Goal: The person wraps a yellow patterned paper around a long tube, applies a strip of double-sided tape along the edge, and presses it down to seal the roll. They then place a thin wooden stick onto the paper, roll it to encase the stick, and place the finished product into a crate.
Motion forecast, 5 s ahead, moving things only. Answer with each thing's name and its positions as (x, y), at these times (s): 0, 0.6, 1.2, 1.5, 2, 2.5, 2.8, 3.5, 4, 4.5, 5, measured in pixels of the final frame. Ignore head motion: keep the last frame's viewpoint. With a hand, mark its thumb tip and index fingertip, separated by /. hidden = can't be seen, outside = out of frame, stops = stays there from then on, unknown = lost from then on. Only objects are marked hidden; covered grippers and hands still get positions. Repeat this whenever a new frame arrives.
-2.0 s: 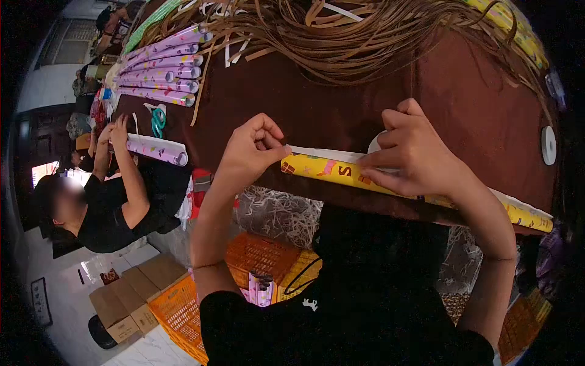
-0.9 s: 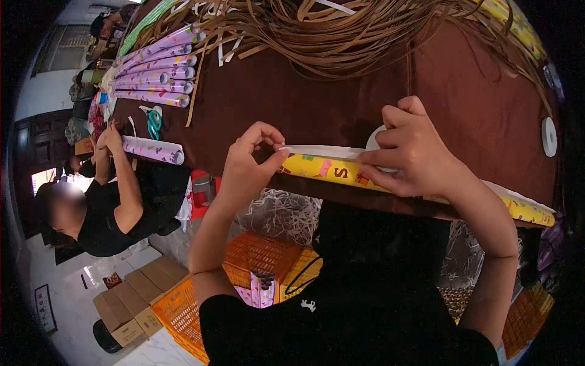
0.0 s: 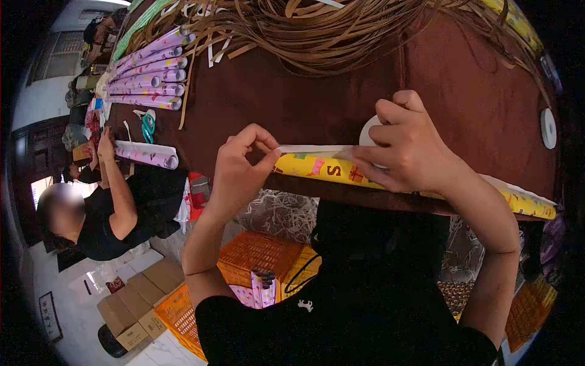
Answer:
yellow patterned paper tube: (413, 181) (413, 182) (415, 181) (419, 184) (420, 184) (423, 182) (424, 178) (417, 177) (411, 177) (417, 180) (441, 184)
white double-sided tape roll: (378, 139) (377, 142) (376, 140) (377, 141) (376, 141) (374, 141) (372, 138) (374, 137) (398, 148) (505, 189) (501, 180)
left hand: (276, 153)/(270, 149) (279, 151)/(273, 148) (279, 143)/(273, 141) (280, 142)/(274, 140) (282, 141)/(273, 135) (264, 144)/(250, 135) (319, 167)/(324, 151) (283, 155)/(272, 135) (336, 171)/(332, 148) stops
right hand: (363, 160)/(361, 155) (365, 164)/(362, 158) (363, 160)/(361, 151) (363, 160)/(364, 153) (361, 158)/(362, 151) (358, 158)/(365, 154) (356, 158)/(363, 152) (357, 159)/(363, 152) (383, 154)/(378, 121) (493, 191)/(511, 173) (483, 177)/(501, 167)

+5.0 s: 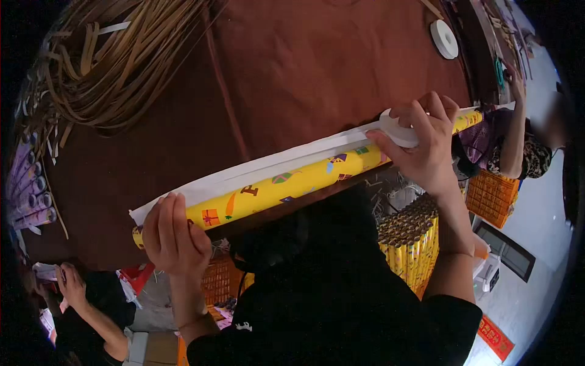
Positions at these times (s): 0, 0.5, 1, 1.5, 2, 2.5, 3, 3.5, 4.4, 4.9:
yellow patterned paper tube: (315, 177) (322, 172) (306, 176) (319, 173) (376, 153) (387, 148) (386, 149) (387, 150) (373, 151) (378, 151)
white double-sided tape roll: (400, 128) (395, 128) (392, 126) (392, 129) (441, 128) (458, 113) (455, 111) (453, 112) (452, 112) (454, 119)
left hand: (187, 223)/(176, 195) (185, 224)/(174, 195) (213, 215)/(190, 190) (355, 177)/(330, 151) (362, 167)/(349, 134) (358, 166)/(343, 131) (354, 168)/(342, 132) (350, 169)/(343, 132) (423, 142)/(422, 118) (419, 145)/(429, 122)
right hand: (373, 133)/(394, 113) (370, 129)/(389, 113) (370, 128)/(391, 110) (371, 127)/(394, 113) (416, 135)/(435, 115) (441, 114)/(462, 108) (439, 112)/(457, 102) (437, 111)/(455, 102) (436, 110)/(454, 101) (436, 114)/(457, 110)

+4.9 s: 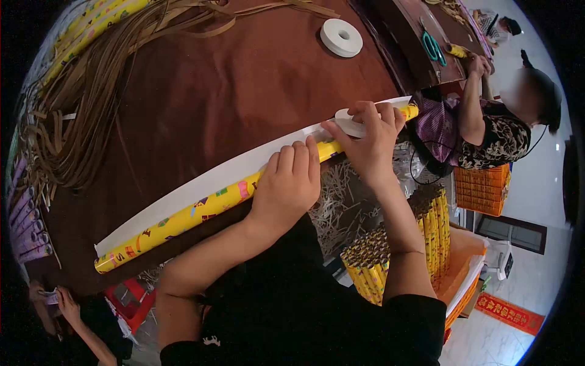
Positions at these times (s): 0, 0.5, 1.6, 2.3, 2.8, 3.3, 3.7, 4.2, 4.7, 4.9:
yellow patterned paper tube: (256, 183) (221, 194) (201, 213) (215, 202) (216, 202) (217, 197) stops
white double-sided tape roll: (352, 123) (360, 124) (252, 159) (338, 117) (340, 114) (346, 112) (337, 119) (330, 114) stops
left hand: (311, 165)/(309, 138) (321, 176)/(311, 158) (216, 215)/(204, 192) (214, 211)/(204, 193) (231, 216)/(215, 186) (234, 205)/(219, 179) (236, 206)/(217, 180) (235, 206)/(217, 181) (241, 201)/(222, 175) (262, 186)/(242, 164)
right hand: (327, 125)/(352, 111) (347, 118)/(364, 107) (238, 174)/(246, 147) (314, 129)/(340, 107) (318, 121)/(341, 100) (321, 121)/(343, 95) (319, 125)/(338, 102) (313, 120)/(328, 89) (309, 120)/(324, 91) (310, 121)/(323, 92)

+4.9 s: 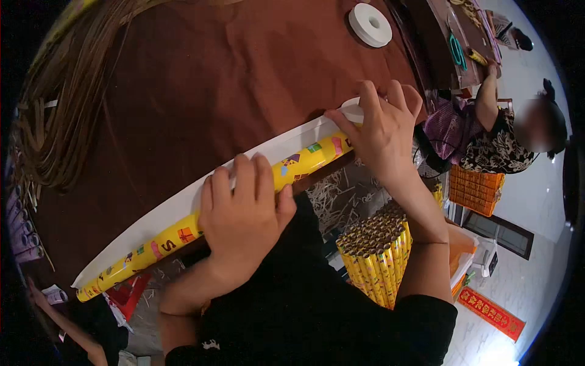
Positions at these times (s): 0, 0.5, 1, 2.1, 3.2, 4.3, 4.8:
yellow patterned paper tube: (229, 197) (244, 192) (253, 193) (233, 190) (243, 186) (216, 196) (193, 197)
white double-sided tape roll: (356, 111) (361, 111) (396, 101) (374, 93) (390, 80) (388, 77) (387, 62)
left hand: (280, 188)/(256, 163) (343, 155)/(326, 128) (339, 159)/(325, 138) (361, 97)/(361, 84) (375, 100)/(369, 97) (377, 101)/(372, 100) (384, 96)/(370, 89)
right hand: (334, 115)/(354, 85) (346, 113)/(373, 87) (388, 106)/(407, 91) (382, 100)/(405, 86) (387, 106)/(389, 98) (395, 104)/(401, 72) (405, 85)/(411, 72)

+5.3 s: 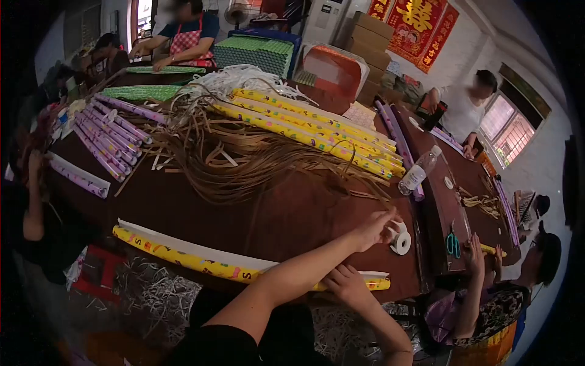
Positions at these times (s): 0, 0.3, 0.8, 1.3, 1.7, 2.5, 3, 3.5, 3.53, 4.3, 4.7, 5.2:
yellow patterned paper tube: (249, 274) (237, 269) (261, 267) (241, 265) (239, 267) (254, 269) (255, 269) (256, 269) (256, 270) (253, 272) (254, 272) (244, 269)
left hand: (393, 208)/(400, 224) (389, 298)/(384, 289) (241, 276)/(240, 261) (240, 275)/(243, 262) (232, 275)/(234, 264) (149, 227)/(139, 215) (144, 230)/(138, 216) (145, 232)/(136, 217) (144, 232)/(136, 217) (145, 231)/(137, 217) (146, 231)/(138, 216) (210, 268)/(200, 255)
right hand: (324, 293)/(322, 278) (324, 293)/(325, 279) (349, 286)/(359, 272) (200, 249)/(192, 240) (161, 233)/(155, 231) (156, 232)/(154, 228) (155, 232)/(152, 227) (156, 236)/(157, 230) (154, 234)/(156, 230) (151, 233)/(155, 231) (150, 229)/(154, 228) (174, 193)/(178, 194)

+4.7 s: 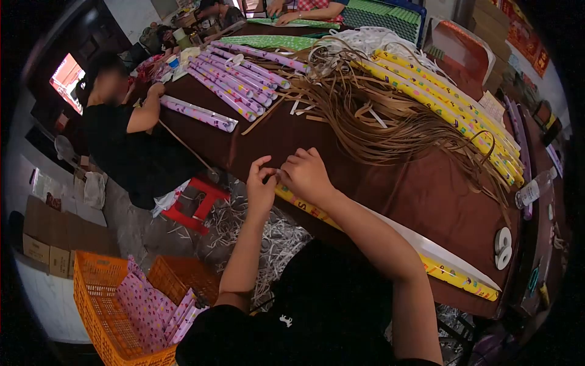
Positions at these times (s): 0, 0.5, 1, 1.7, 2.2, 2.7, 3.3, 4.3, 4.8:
yellow patterned paper tube: (382, 242) (379, 237) (379, 235) (377, 235) (382, 236) (375, 235) (399, 241) (383, 234) (372, 229)
white tape backing strip: hidden (321, 167) (366, 165) hidden hidden hidden hidden hidden hidden
thin brown strip: hidden hidden hidden hidden hidden hidden (479, 140) (474, 134) (462, 149)
left hand: (276, 175)/(270, 158) (343, 227)/(337, 211) (357, 236)/(360, 217) (355, 236)/(362, 215) (354, 235)/(360, 216) (262, 70)/(250, 56) (356, 238)/(367, 220) (364, 243)/(371, 221) (365, 240)/(369, 220)
right hand: (284, 174)/(289, 173) (320, 142)/(324, 143) (380, 116)/(371, 121) (537, 302)/(540, 302) (422, 290)/(434, 270) (411, 267)/(418, 249) (413, 266)/(419, 248) (488, 152)/(485, 143) (482, 155)/(483, 155)

